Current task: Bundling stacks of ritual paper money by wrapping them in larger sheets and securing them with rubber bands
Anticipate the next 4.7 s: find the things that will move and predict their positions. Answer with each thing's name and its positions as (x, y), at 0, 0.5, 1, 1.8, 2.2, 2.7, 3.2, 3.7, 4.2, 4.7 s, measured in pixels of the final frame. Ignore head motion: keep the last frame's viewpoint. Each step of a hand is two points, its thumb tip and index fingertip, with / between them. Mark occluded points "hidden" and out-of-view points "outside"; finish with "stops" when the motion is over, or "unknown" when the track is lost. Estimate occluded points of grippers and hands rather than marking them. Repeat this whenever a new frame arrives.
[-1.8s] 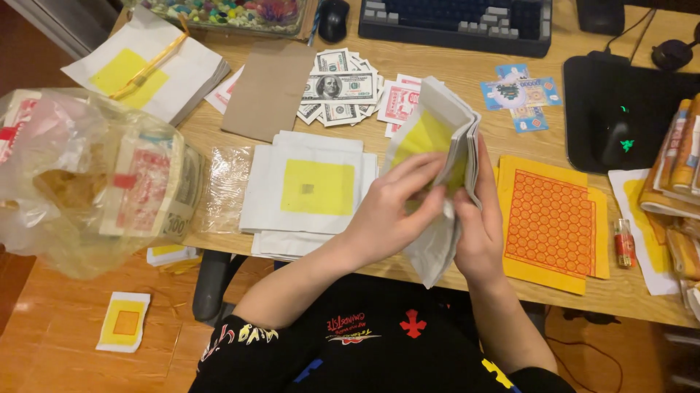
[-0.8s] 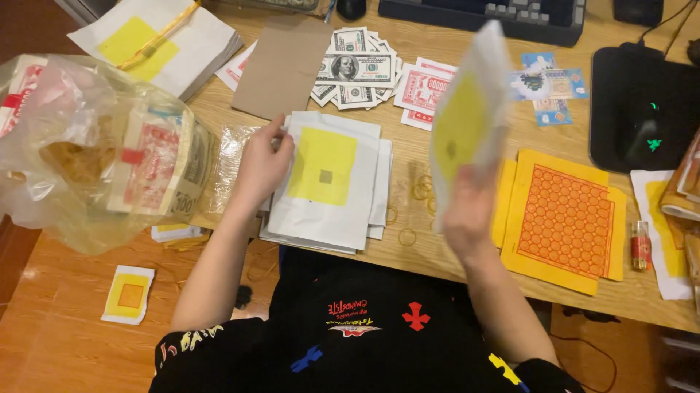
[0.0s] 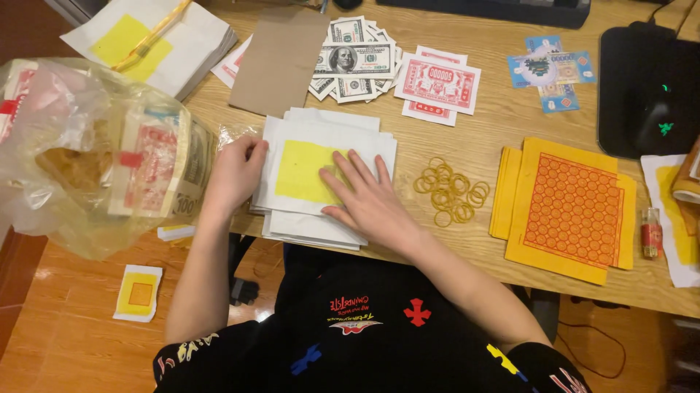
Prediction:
white joss paper stack with yellow square: hidden hidden hidden hidden hidden hidden hidden (181, 50) (289, 53) (449, 107)
left hand: (265, 143)/(268, 149) (328, 165)/(330, 139) (326, 161)/(321, 130) (245, 67)/(235, 42) (203, 77)/(182, 53) (190, 70)/(186, 64) (185, 62)/(182, 67) (173, 54)/(182, 69) (226, 16)/(243, 30) (479, 167)/(493, 112)
right hand: (323, 211)/(320, 172) (332, 202)/(331, 171) (336, 211)/(339, 169) (368, 215)/(370, 163) (370, 216)/(369, 170) (370, 215)/(370, 170) (372, 216)/(370, 172) (370, 216)/(370, 172) (368, 199)/(386, 142) (456, 173)/(465, 119)

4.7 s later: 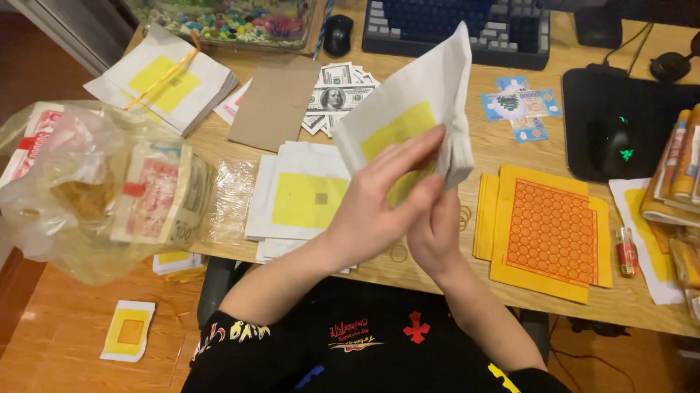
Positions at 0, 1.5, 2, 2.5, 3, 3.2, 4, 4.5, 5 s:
white joss paper stack with yellow square: (410, 131) (403, 174) (403, 175) (443, 165) (526, 190) (511, 186) (331, 194) (315, 190) (319, 193)
white joss paper stack with yellow square: hidden hidden hidden (395, 148) (299, 198) (304, 203) (287, 246) stops
left hand: (435, 179)/(442, 132) (429, 172)/(411, 130) (426, 170)/(415, 131) (418, 176)/(434, 155) (273, 155)/(282, 122) (276, 160)/(284, 130) (270, 150)/(281, 155) (262, 174)/(260, 154) (324, 191)/(320, 166)
right hand: (423, 189)/(429, 142) (427, 189)/(434, 145) (436, 190)/(436, 142) (437, 189)/(451, 150) (586, 203)/(589, 185) (566, 194)/(567, 177) (290, 242)/(277, 204) (310, 245)/(306, 199) (313, 254)/(313, 210)

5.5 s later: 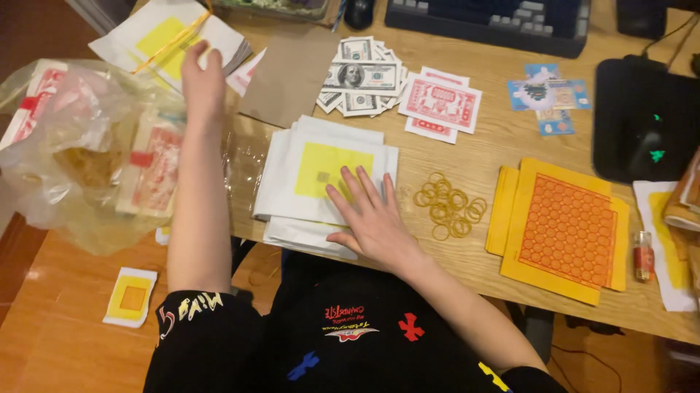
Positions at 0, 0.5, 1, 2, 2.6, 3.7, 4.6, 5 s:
white joss paper stack with yellow square: hidden hidden hidden (209, 56) (390, 117) (534, 166) (477, 190) (480, 210)
left hand: (214, 53)/(207, 41) (168, 51)/(156, 60) (159, 59)/(158, 65) (199, 49)/(198, 49) (335, 158)/(347, 164) (495, 223)/(519, 187) (472, 181)/(483, 167) (490, 185)/(495, 162)
right hand: (326, 240)/(328, 187) (331, 229)/(335, 182) (337, 225)/(343, 182) (337, 224)/(340, 183) (447, 162)/(404, 131) (516, 225)/(573, 171) (486, 214)/(531, 174) (482, 235)/(537, 153)

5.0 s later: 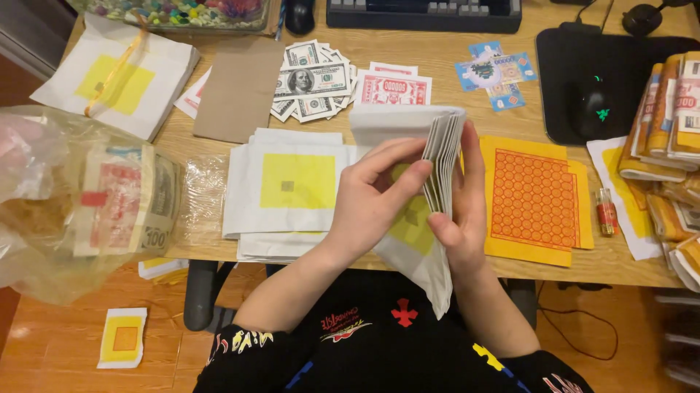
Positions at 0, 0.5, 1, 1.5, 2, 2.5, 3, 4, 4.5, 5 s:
white joss paper stack with yellow square: (427, 191) (422, 188) (427, 193) (431, 192) (429, 192) (429, 188) (432, 178) (445, 177) (296, 172) (297, 189)
white joss paper stack with yellow square: hidden hidden hidden hidden hidden hidden (399, 180) (262, 190) (240, 240) (240, 240)
left hand: (429, 166)/(431, 143) (441, 177)/(430, 135) (438, 178)/(429, 136) (431, 173)/(425, 137) (424, 171)/(424, 141) (435, 176)/(425, 139) (413, 176)/(416, 140) (253, 149)/(266, 131) (204, 119)/(244, 132) (253, 168)/(244, 142)
right hand: (432, 215)/(473, 127) (429, 215)/(463, 130) (453, 208)/(469, 131) (448, 208)/(460, 131) (449, 207)/(462, 132) (444, 206)/(458, 133) (425, 211)/(450, 134) (495, 185)/(496, 139) (297, 211)/(260, 171) (340, 209)/(340, 168)

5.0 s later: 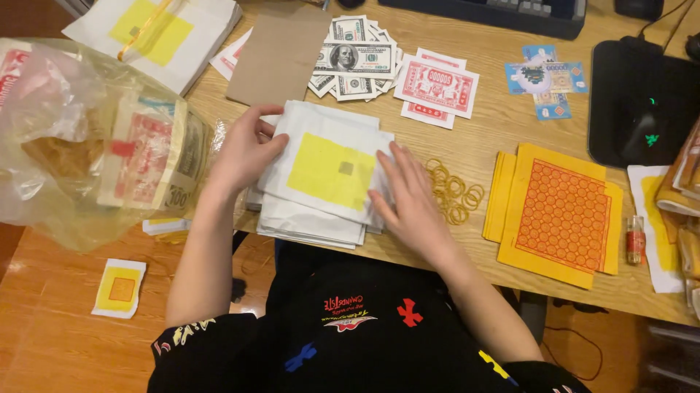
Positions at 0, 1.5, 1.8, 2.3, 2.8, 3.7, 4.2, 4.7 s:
white joss paper stack with yellow square: (330, 169) (316, 171) stops
white joss paper stack with yellow square: hidden hidden hidden (183, 47) (191, 36) (444, 168) (477, 144) (493, 166)
left hand: (284, 140)/(278, 112) (191, 71)/(180, 63) (169, 58)/(170, 56) (174, 61)/(165, 58) (164, 47)/(160, 49) (425, 134)/(425, 122) (456, 157)/(456, 154) (494, 187)/(502, 132)
right hand: (370, 196)/(377, 153) (345, 185)/(350, 152) (347, 184)/(350, 151) (346, 186)/(349, 154) (345, 188)/(347, 157) (472, 172)/(479, 182) (518, 174)/(574, 128) (521, 178)/(526, 120)

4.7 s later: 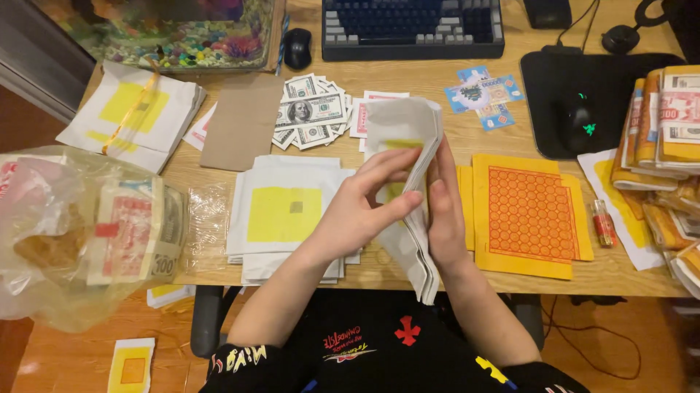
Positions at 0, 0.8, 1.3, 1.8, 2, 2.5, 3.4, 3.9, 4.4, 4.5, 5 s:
white joss paper stack with yellow square: (416, 180) (418, 192) (416, 187) (413, 190) (412, 190) (413, 191) (402, 179) (439, 200) (432, 194) (429, 184) (309, 204)
white joss paper stack with yellow square: hidden hidden hidden hidden hidden hidden (388, 174) (336, 225) (288, 216) (288, 217) (267, 268)
left hand: (418, 199)/(415, 150) (412, 197)/(409, 149) (416, 196)/(411, 148) (412, 191)/(410, 145) (410, 191)/(409, 147) (408, 190)/(410, 154) (388, 201)/(400, 158) (306, 197)/(308, 165) (257, 186)/(261, 161) (259, 188)/(265, 160) (271, 188)/(265, 171)
right hand: (438, 186)/(439, 136) (437, 194)/(442, 136) (428, 195)/(437, 136) (415, 200)/(431, 135) (416, 201)/(430, 135) (414, 210)/(431, 140) (379, 231)/(421, 139) (466, 204)/(468, 160) (468, 176)/(468, 148) (467, 172)/(469, 142) (285, 259)/(273, 211)

